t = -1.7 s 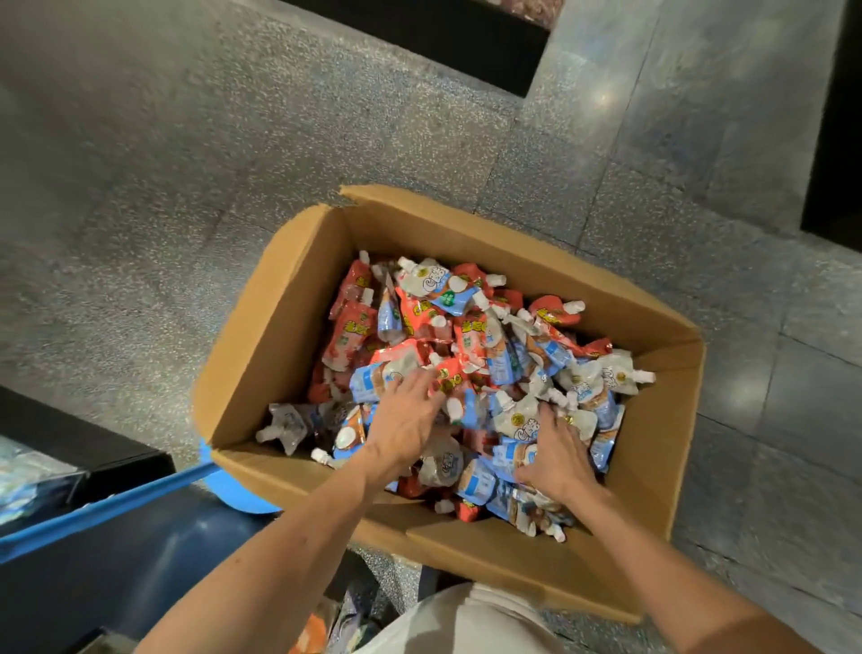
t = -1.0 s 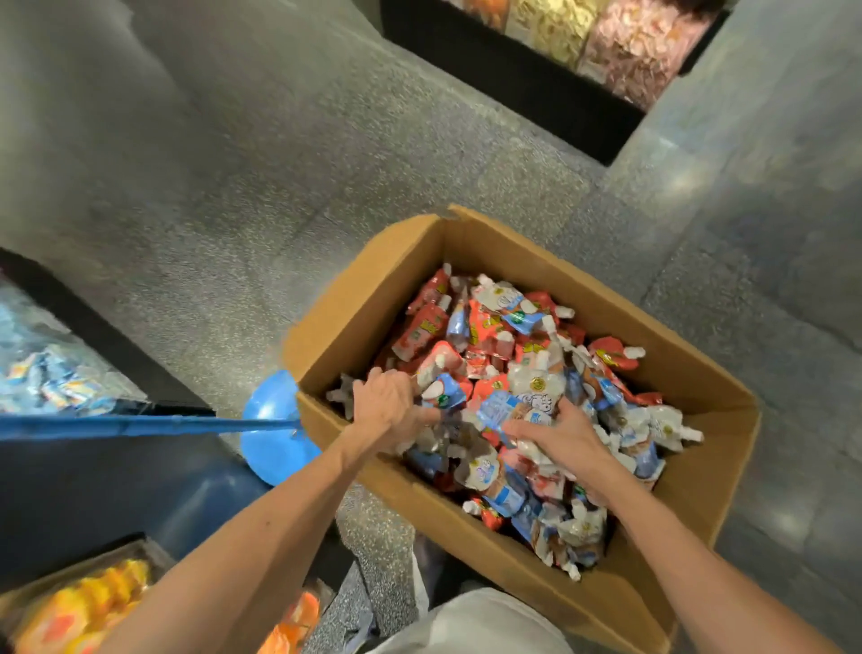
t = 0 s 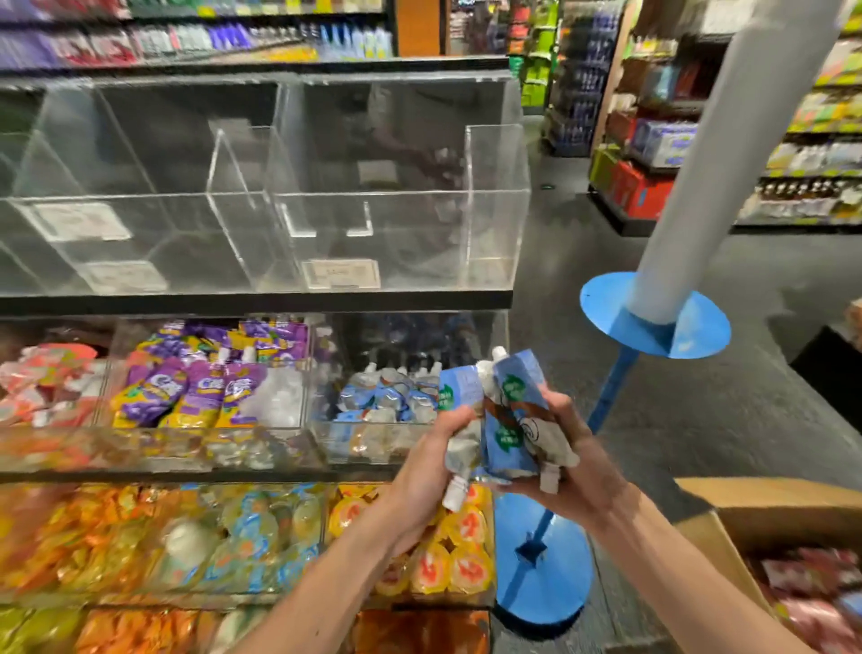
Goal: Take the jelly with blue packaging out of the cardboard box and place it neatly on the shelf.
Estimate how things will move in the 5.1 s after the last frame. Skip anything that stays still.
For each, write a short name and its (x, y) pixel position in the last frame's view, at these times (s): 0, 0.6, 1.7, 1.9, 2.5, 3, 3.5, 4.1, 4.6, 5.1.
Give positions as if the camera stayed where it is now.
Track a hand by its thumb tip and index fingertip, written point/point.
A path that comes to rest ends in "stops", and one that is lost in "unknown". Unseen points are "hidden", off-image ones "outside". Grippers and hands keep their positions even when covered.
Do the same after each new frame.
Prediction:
bunch of blue jelly pouches: (509, 418) (445, 357) (432, 360) (431, 360) (423, 362) (436, 371) (432, 374) (435, 380) (433, 385) hidden
blue and white jelly pouch: (461, 411) (414, 341) (365, 376) (362, 373) (351, 366) hidden hidden hidden hidden hidden
left hand: (471, 407)/(512, 427) (451, 355)/(435, 353) (340, 382)/(374, 354) (341, 381)/(365, 358) (422, 365)/(405, 363) (401, 373)/(393, 353) (387, 367)/(378, 362) (417, 373)/(409, 364) (407, 350)/(389, 340) (418, 352)/(404, 348)
right hand: (529, 397)/(472, 396) (446, 326)/(418, 353) (426, 324)/(415, 363) (421, 320)/(417, 361) (432, 328)/(406, 366) (435, 333)/(422, 367) (436, 334)/(432, 370) (421, 358)/(425, 379) (457, 376)/(442, 373) (450, 381)/(451, 369)

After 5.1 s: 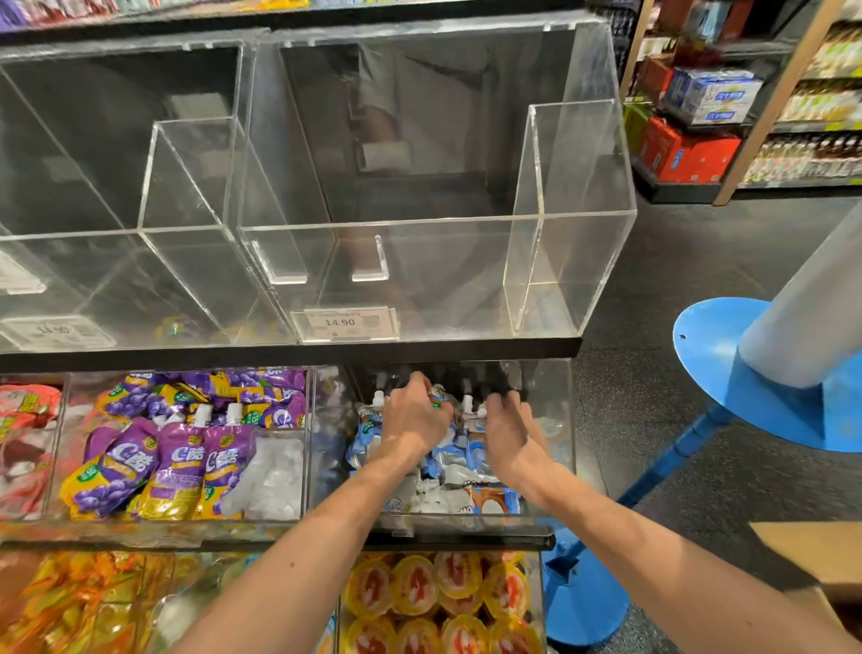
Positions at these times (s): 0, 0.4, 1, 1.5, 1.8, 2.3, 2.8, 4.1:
left hand: (448, 399)/(430, 391) (463, 409)/(437, 404) (512, 440)/(517, 441) outside outside outside outside outside
right hand: (489, 433)/(487, 413) (479, 432)/(485, 421) (564, 474)/(559, 482) outside outside outside outside outside

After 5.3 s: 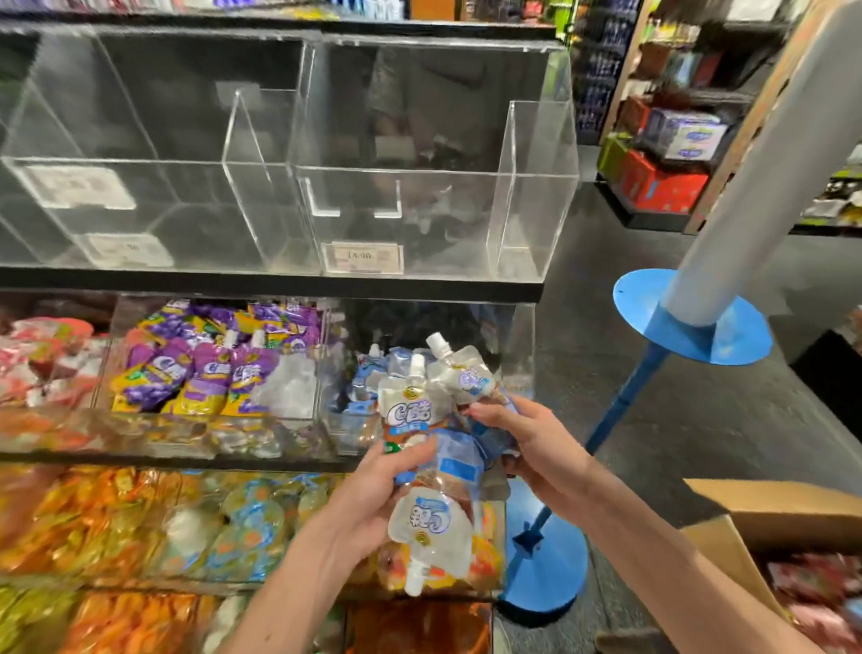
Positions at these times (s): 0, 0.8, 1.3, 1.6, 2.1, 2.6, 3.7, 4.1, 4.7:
bunch of blue jelly pouches: (428, 465) (407, 387) (382, 380) (389, 374) (390, 372) (405, 377) (436, 368) (436, 371) (426, 386)
blue and white jelly pouch: (471, 384) (442, 330) (475, 346) (483, 349) (478, 370) hidden hidden hidden hidden
left hand: (440, 450)/(437, 432) (423, 376)/(442, 374) (397, 379)/(403, 375) (405, 370)/(408, 368) (409, 364)/(412, 365) (417, 363)/(423, 367) (366, 371)/(360, 331) (390, 360)/(376, 339) (426, 336)/(421, 342)
right hand: (468, 412)/(455, 405) (427, 339)/(429, 349) (479, 368)/(498, 340) (493, 363)/(492, 335) (482, 386)/(481, 388) (441, 381)/(434, 390) (439, 345)/(446, 361) (439, 342)/(455, 357) (421, 348)/(433, 360)

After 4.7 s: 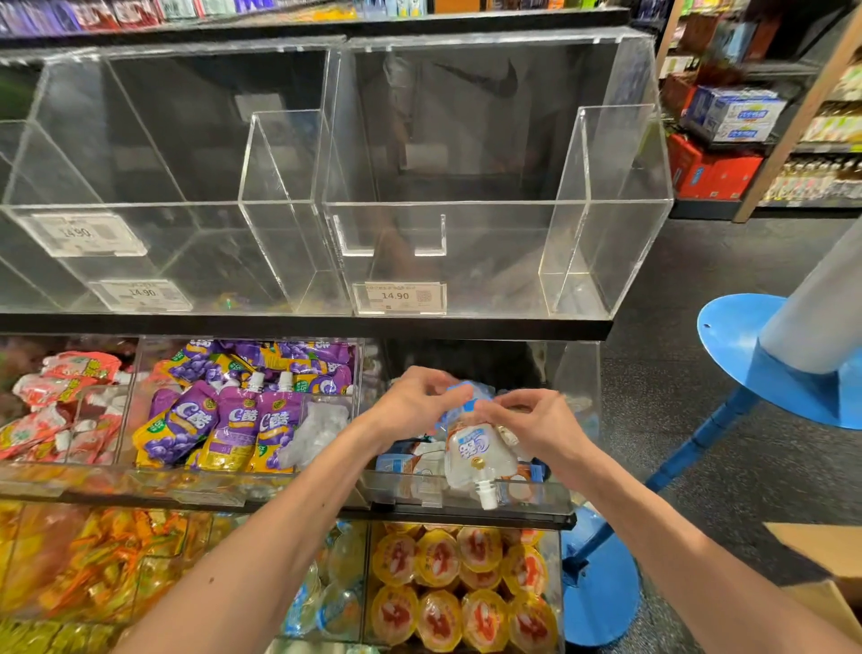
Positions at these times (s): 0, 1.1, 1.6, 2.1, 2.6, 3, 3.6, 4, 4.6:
bunch of blue jelly pouches: (474, 442) (529, 379) (529, 400) (538, 404) hidden hidden hidden hidden hidden
left hand: (473, 382)/(465, 384) (436, 376)/(445, 337) (533, 420)/(518, 418) (496, 402)/(512, 387) (780, 491)/(744, 495) outside outside outside outside
right hand: (469, 401)/(481, 409) (519, 394)/(528, 374) (539, 396)/(538, 395) (536, 410)/(540, 392) (762, 540)/(748, 540) outside outside outside outside

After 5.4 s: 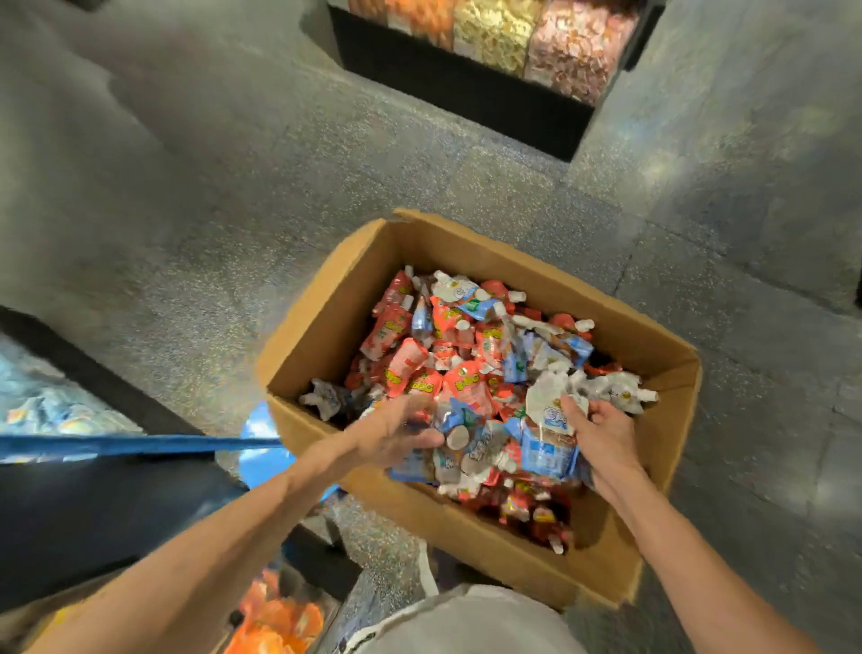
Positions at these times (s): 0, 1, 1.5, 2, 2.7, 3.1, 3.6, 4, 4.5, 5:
bunch of blue jelly pouches: (552, 429) outside outside outside outside outside outside outside outside outside
blue and white jelly pouch: (451, 448) hidden hidden hidden outside hidden hidden hidden hidden hidden
right hand: (563, 396)/(571, 412) outside unknown

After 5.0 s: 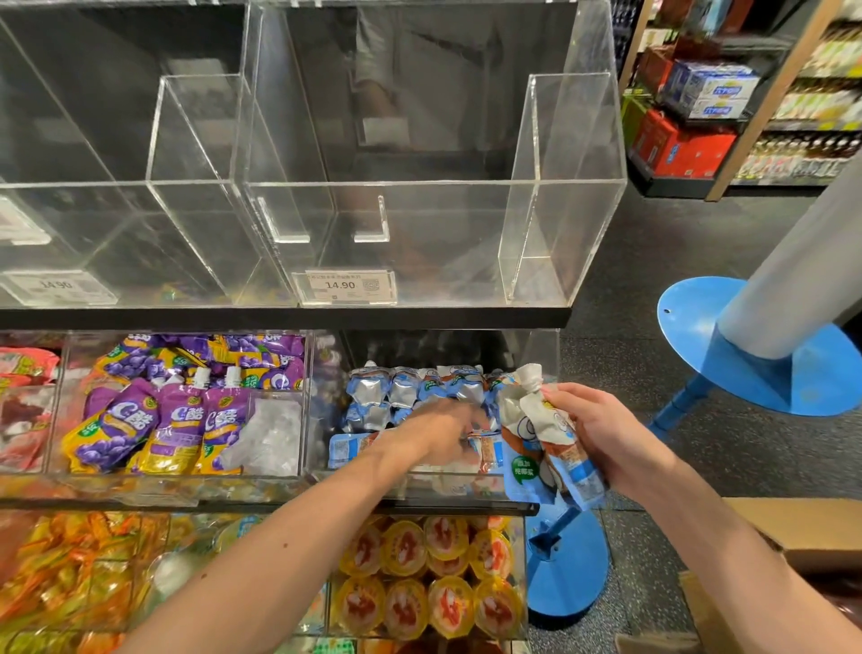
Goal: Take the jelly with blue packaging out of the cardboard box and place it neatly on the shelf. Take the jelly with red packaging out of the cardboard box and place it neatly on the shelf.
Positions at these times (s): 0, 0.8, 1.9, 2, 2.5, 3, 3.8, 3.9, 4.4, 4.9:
bunch of blue jelly pouches: (545, 442) (467, 394) (479, 432) (477, 432) hidden hidden hidden hidden hidden hidden
left hand: (480, 448)/(485, 425) (405, 385)/(407, 382) (393, 432)/(396, 428) (409, 400)/(412, 403) outside outside outside outside outside outside
right hand: (539, 390)/(530, 398) (468, 349)/(465, 375) (454, 443)/(457, 415) (458, 427)/(462, 405) outside outside outside outside outside outside

